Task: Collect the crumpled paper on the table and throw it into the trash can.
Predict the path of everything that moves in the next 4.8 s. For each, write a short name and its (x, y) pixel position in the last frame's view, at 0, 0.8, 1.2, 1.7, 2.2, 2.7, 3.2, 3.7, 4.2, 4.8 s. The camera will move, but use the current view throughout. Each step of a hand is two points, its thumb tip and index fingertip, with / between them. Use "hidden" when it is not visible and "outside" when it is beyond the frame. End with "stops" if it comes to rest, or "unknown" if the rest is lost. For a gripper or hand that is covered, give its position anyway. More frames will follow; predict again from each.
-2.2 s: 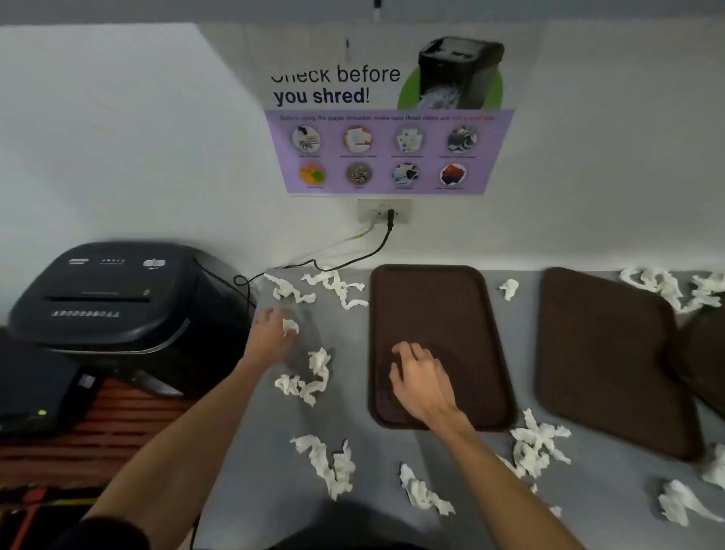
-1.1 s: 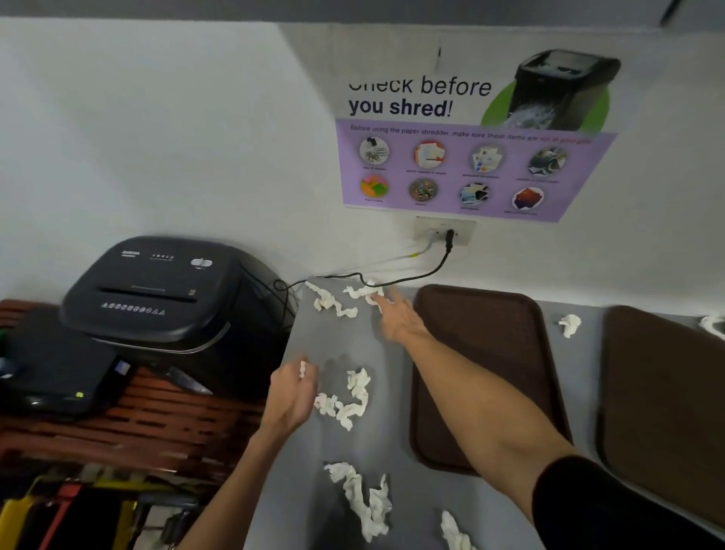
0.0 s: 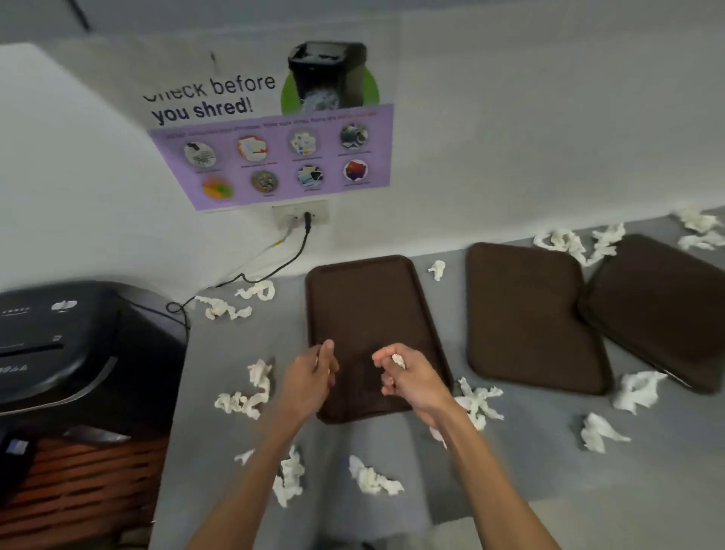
elongated crumpled white paper: (373, 479) (373, 479) (378, 473) (438, 455) (630, 470) outside outside outside outside outside
crumpled white paper piece: (438, 435) (438, 435) (496, 469) (560, 499) outside outside outside outside outside outside
left hand: (328, 341)/(334, 372) (404, 489)/(370, 474) (387, 483)/(368, 473) (453, 470)/(458, 466) (685, 481)/(684, 494) outside outside outside outside outside
right hand: (386, 362)/(376, 363) (463, 488)/(471, 460) (484, 481)/(482, 476) (546, 484)/(540, 484) outside outside outside outside outside outside

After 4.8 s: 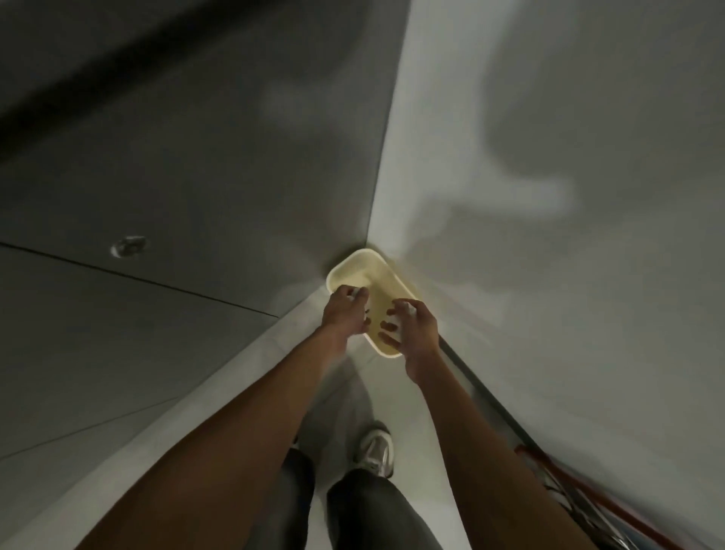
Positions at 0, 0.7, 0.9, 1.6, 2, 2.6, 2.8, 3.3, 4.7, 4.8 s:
pointed white paper wad: outside outside outside outside outside outside outside outside (429, 342) (418, 333)
white paper wad: outside outside outside outside outside outside outside outside (366, 307) (369, 298)
left hand: (366, 290)/(364, 296) (340, 288)/(338, 286) (303, 308)/(309, 305) unknown
right hand: (397, 303)/(395, 303) (414, 296)/(411, 291) (413, 295)/(401, 294) unknown

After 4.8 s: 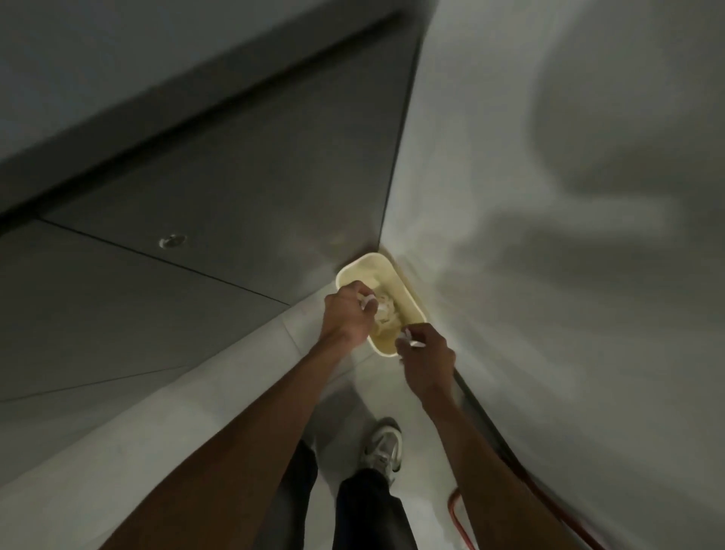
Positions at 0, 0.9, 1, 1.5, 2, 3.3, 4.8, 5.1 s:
spiral white paper strip: outside outside outside outside outside (392, 260) hidden hidden
left hand: (379, 301)/(376, 301) (337, 315)/(330, 286) (314, 316)/(306, 283) outside unknown
right hand: (401, 334)/(403, 331) (403, 332)/(396, 314) (405, 328)/(394, 308) (179, 104)/(136, 60) outside (363, 265)/(366, 247) (327, 373)/(343, 337) outside

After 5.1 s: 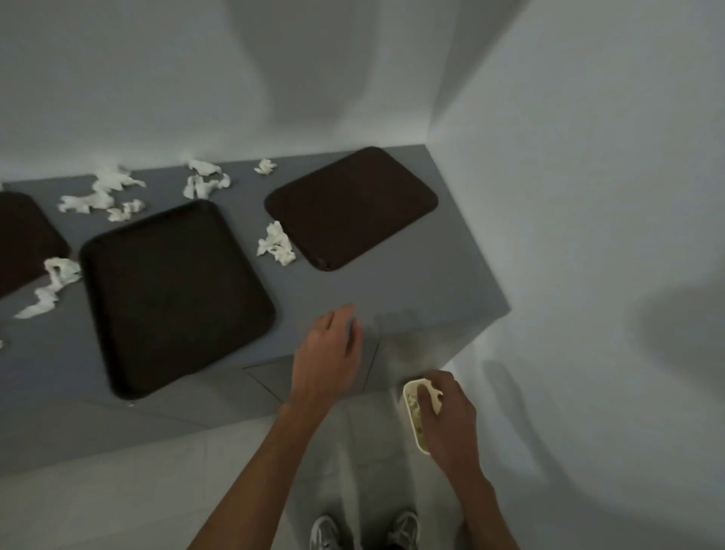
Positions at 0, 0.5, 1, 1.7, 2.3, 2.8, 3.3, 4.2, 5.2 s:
large crumpled white paper: (276, 244) (276, 244) (276, 244) (286, 245) (298, 253) (314, 268) (408, 331) (469, 432) (416, 403)
left hand: (357, 323)/(354, 310) (256, 336)/(261, 329) (249, 254)/(253, 249) (282, 237)/(273, 214) (275, 241)/(283, 236) (298, 256)/(290, 267) (404, 293)/(393, 308) (458, 403)/(477, 416) (416, 412)/(408, 405)
right hand: (423, 390)/(424, 380) (339, 340)/(338, 333) (291, 261)/(285, 243) (295, 274)/(289, 267) (308, 269)/(308, 261) (326, 263)/(324, 258) (433, 337)/(431, 331) (464, 433)/(462, 416) (416, 404)/(419, 398)

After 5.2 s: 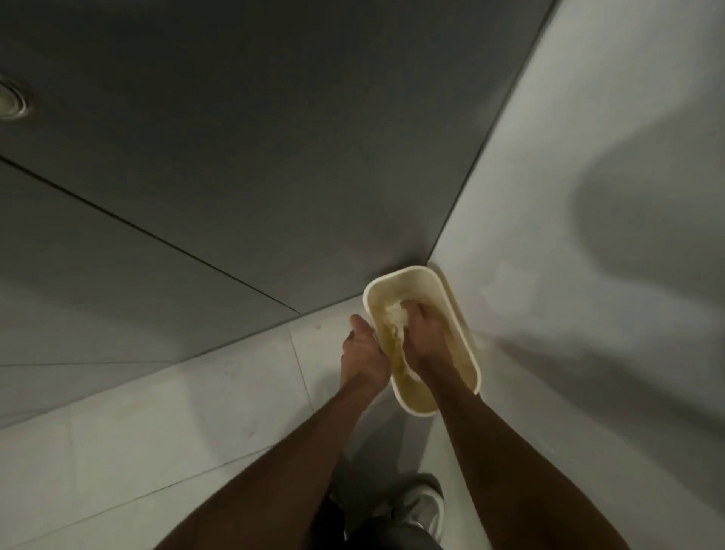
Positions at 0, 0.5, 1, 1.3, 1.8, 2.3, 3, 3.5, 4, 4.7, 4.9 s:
left hand: (392, 339)/(372, 329) (351, 374)/(349, 343) unknown
right hand: (395, 322)/(402, 309) (423, 361)/(431, 327) unknown

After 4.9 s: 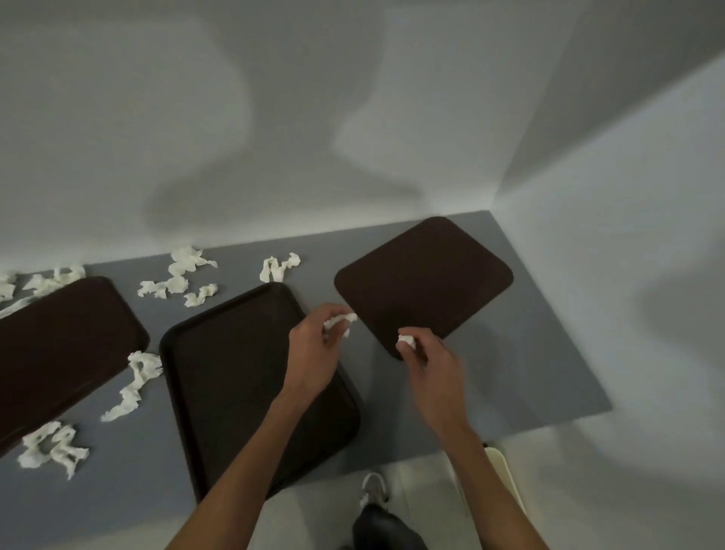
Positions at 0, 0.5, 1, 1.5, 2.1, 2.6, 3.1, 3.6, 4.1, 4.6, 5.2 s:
small white paper ball: (406, 340) (516, 486) outside (527, 534) hidden hidden hidden hidden hidden hidden hidden
short crumpled white paper: (341, 321) (454, 455) (535, 542) (506, 513) hidden hidden hidden hidden hidden hidden hidden
bent twisted white paper: (279, 268) (279, 268) (279, 268) (279, 268) (279, 268) (279, 268) (279, 268) (279, 268) (279, 268) (279, 268) (288, 256)
left hand: (345, 324)/(350, 314) (468, 459)/(447, 451) outside/(550, 538) (508, 519)/(509, 508) (499, 503)/(495, 481) (509, 534)/(496, 503) outside/(420, 536) (233, 537)/(238, 519) (225, 355)/(228, 341) (279, 271)/(268, 256) (278, 259)/(276, 257)
right hand: (402, 345)/(400, 334) (519, 491)/(532, 489) outside (527, 537)/(528, 528) (510, 525)/(515, 510) outside/(555, 528) outside (361, 528)/(366, 501) (308, 354)/(312, 340) (308, 290)/(310, 279) (312, 280)/(315, 270)

